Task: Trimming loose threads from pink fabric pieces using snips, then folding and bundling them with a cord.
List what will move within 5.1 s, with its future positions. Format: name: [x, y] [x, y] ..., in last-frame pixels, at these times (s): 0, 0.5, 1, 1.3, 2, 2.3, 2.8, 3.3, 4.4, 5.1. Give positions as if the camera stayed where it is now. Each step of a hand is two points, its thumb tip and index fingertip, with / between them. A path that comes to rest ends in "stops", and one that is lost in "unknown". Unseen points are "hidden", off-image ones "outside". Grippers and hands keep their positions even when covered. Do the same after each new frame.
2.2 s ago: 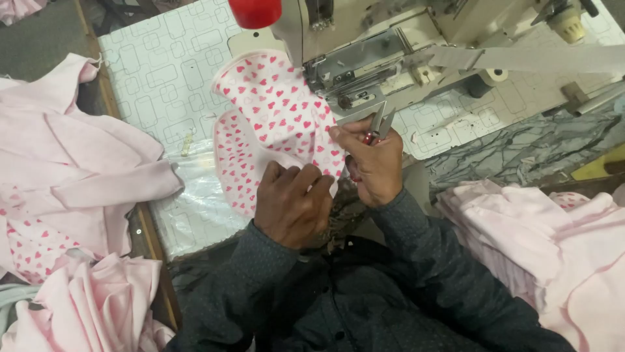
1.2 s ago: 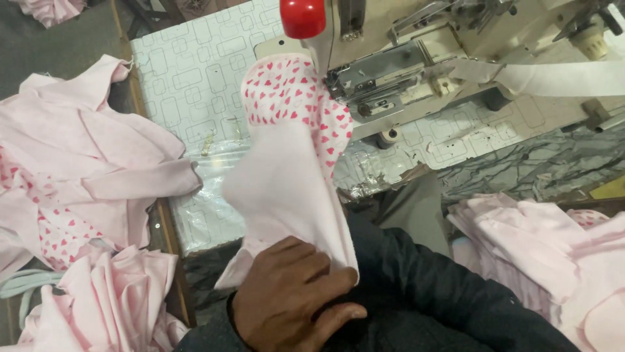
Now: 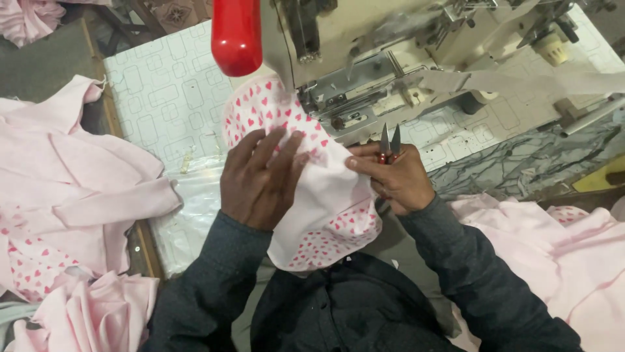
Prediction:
red-handled thread snips: [389, 152] [373, 150] [375, 181] [393, 188] [366, 163] [343, 168] [352, 172] [358, 160] [275, 229] [276, 238]
pink fabric piece with heart-print panels: [308, 181] [283, 165] [281, 180] [295, 179] [244, 129] [271, 138] [269, 123] [267, 121] [247, 92] [247, 92]
pink fabric piece with heart-print panels: [78, 186] [78, 186] [78, 186] [78, 186] [78, 186] [78, 186] [78, 186] [78, 186] [78, 186] [51, 179]
left hand: [303, 157]/[298, 135] [256, 82]/[251, 68] [276, 207]/[271, 187] [284, 207]/[278, 185] [233, 131]/[209, 111] [255, 153]/[265, 122] [305, 184]/[311, 126] [299, 163]/[293, 138] [22, 214]/outside [67, 190]/[12, 196]
right hand: [351, 168]/[352, 155] [331, 150]/[340, 140] [344, 193]/[350, 190] [355, 195]/[354, 191] [328, 162]/[336, 152] [317, 171]/[316, 175] [322, 169]/[326, 181] [331, 159]/[328, 157] [257, 235]/[245, 238] [259, 247]/[253, 255]

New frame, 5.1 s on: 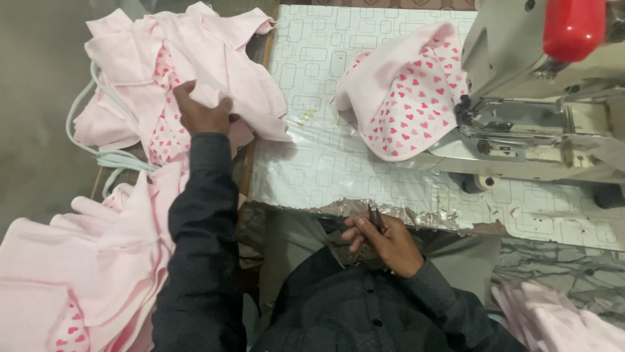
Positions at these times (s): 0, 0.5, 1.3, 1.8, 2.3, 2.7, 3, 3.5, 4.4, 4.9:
red-handled thread snips: [376, 221] [381, 224] [449, 226] [547, 231] [455, 216] [487, 203] [495, 203] [501, 196] [469, 219] [436, 205]
pink fabric piece with heart-print panels: [220, 83] [243, 78] [337, 195] [416, 216] [385, 166] [396, 179] [408, 187] [411, 182] [427, 164] [417, 151]
left hand: [228, 96]/[195, 82] [196, 41]/[211, 18] [436, 209]/[411, 207] [437, 152]/[437, 156] [433, 101]/[434, 88] [472, 122]/[467, 120] [466, 120]/[462, 114] [469, 153]/[469, 133] [471, 134]/[481, 130] [445, 181]/[486, 146]
right hand: [359, 220]/[346, 224] [364, 224]/[352, 231] [388, 228]/[436, 179] [503, 215]/[507, 207] [426, 206]/[432, 222] [450, 199]/[457, 182] [457, 188]/[455, 193] [470, 185]/[464, 193] [477, 193]/[456, 201] [412, 186]/[412, 198]

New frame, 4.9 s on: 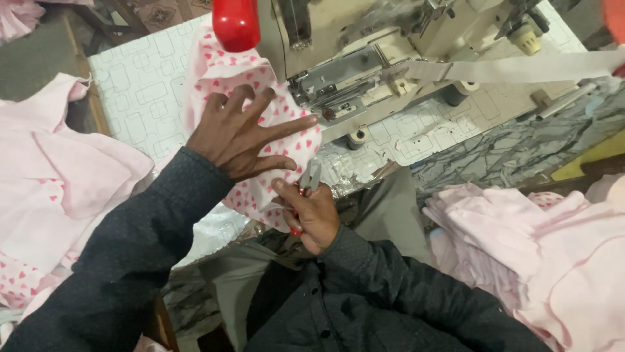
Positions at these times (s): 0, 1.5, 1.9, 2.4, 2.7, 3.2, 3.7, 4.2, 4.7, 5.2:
red-handled thread snips: [307, 188] [371, 154] [313, 152] [217, 150] [195, 168] [237, 236] [235, 237] [223, 228] [230, 228] [229, 226]
pink fabric piece with heart-print panels: [220, 64] [147, 156] [121, 189] [101, 217] [93, 208] [97, 198] [101, 203] [93, 208] [85, 215] [91, 212]
pink fabric piece with heart-print panels: [269, 147] [270, 154] [258, 162] [258, 172] [250, 156] [257, 154] stops
left hand: [296, 167]/[310, 117] [221, 219]/[204, 213] [196, 221]/[194, 215] [230, 235]/[221, 223] [211, 225]/[206, 214] [205, 221]/[203, 216] [203, 223]/[202, 221] [211, 226]/[205, 224] [212, 225]/[206, 219] [210, 225]/[202, 219]
right hand: [277, 184]/[283, 193] [352, 160]/[369, 143] [235, 241]/[215, 211] [191, 163]/[170, 136] [176, 181]/[163, 155] [228, 217]/[221, 233] [224, 218]/[219, 236] [214, 211]/[215, 230] [223, 207]/[220, 227] [221, 207]/[218, 224]

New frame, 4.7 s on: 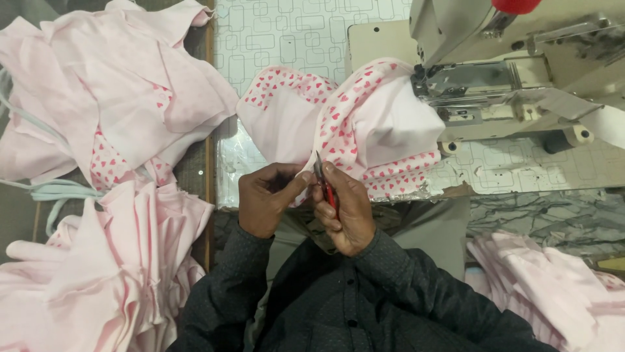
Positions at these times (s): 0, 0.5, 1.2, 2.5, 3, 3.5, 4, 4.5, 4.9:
red-handled thread snips: [326, 185] [326, 183] [343, 178] hidden hidden hidden hidden hidden [499, 156]
pink fabric piece with heart-print panels: [278, 117] [278, 118] [281, 120] [229, 153] [216, 134] [209, 138] outside outside [156, 248]
pink fabric piece with heart-print panels: [379, 129] [379, 128] [380, 126] [348, 120] [348, 120] [348, 120] [348, 120] [348, 120] [363, 125]
left hand: [313, 176]/[307, 169] [308, 176]/[302, 168] [318, 183]/[313, 174] [250, 178]/[174, 164] [218, 140]/[168, 145] [166, 148]/[159, 127] [4, 316]/outside outside/[132, 322] [321, 184]/[334, 171]
right hand: [327, 164]/[317, 181] [325, 163]/[316, 178] [325, 186]/[325, 169] [268, 138]/[263, 127] [221, 82]/[235, 88] [246, 94]/[225, 104] outside/[5, 133] [228, 293]/[205, 301] [484, 134]/[473, 135]

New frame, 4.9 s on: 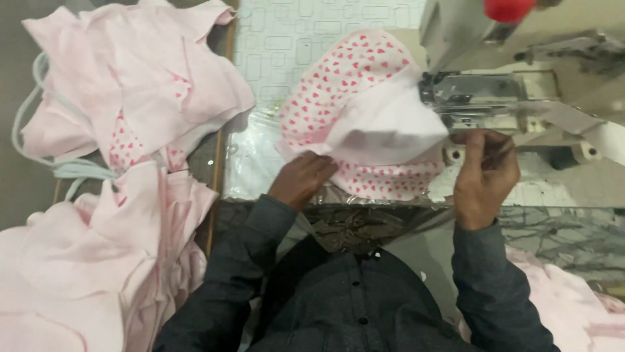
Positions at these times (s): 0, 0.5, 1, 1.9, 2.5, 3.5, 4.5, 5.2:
red-handled thread snips: [493, 156] [441, 181] [442, 176] [454, 174] [458, 178] [441, 184] [418, 177] [438, 167]
pink fabric piece with heart-print panels: [366, 122] [367, 151] [369, 145] [377, 146] [382, 124] [384, 128] [378, 101] [385, 118]
left hand: [323, 177]/[336, 166] [277, 215]/[294, 213] [270, 212]/[296, 212] [284, 218]/[299, 222] [285, 173]/[307, 176] [291, 169]/[306, 171] [288, 127]/[309, 134] [341, 208]/[360, 198]
right hand: [479, 134]/[470, 136] [452, 153]/[431, 144] [420, 158]/[417, 165] [421, 164]/[430, 155] [427, 169]/[441, 154] [435, 187]/[423, 169] [413, 148]/[408, 149] [426, 140]/[418, 141]

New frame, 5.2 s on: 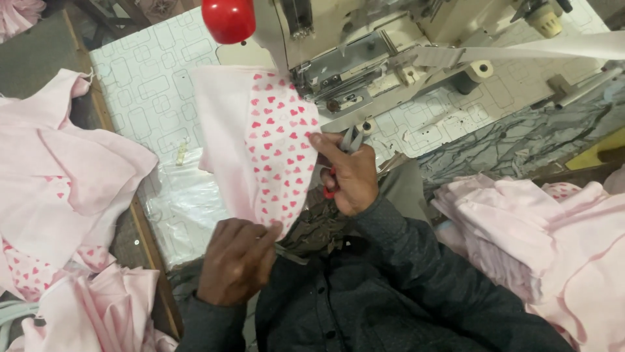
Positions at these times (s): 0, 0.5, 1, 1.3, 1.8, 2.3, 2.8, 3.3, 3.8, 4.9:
red-handled thread snips: [342, 159] [361, 135] [363, 164] [360, 198] [367, 218] [349, 197] [330, 174] [331, 195] [387, 139] [372, 173]
pink fabric piece with heart-print panels: [259, 142] [263, 132] [261, 134] [263, 150] [270, 166] [260, 178] [267, 166] [271, 167] [299, 160] [279, 153]
left hand: [268, 242]/[278, 227] [328, 177]/[330, 170] [282, 198]/[284, 193] [239, 237]/[243, 221] [249, 240]/[231, 236] [306, 277]/[314, 270] [332, 261]/[318, 241] [301, 135]/[310, 113] [296, 131]/[295, 110] [264, 195]/[269, 161]
right hand: [317, 140]/[313, 141] [323, 130]/[359, 123] [344, 135]/[353, 134] [351, 188]/[344, 184] [348, 200]/[341, 198] [324, 197]/[326, 205] [291, 176]/[296, 169] [301, 188]/[299, 185] [347, 145]/[350, 132] [351, 172]/[343, 159]

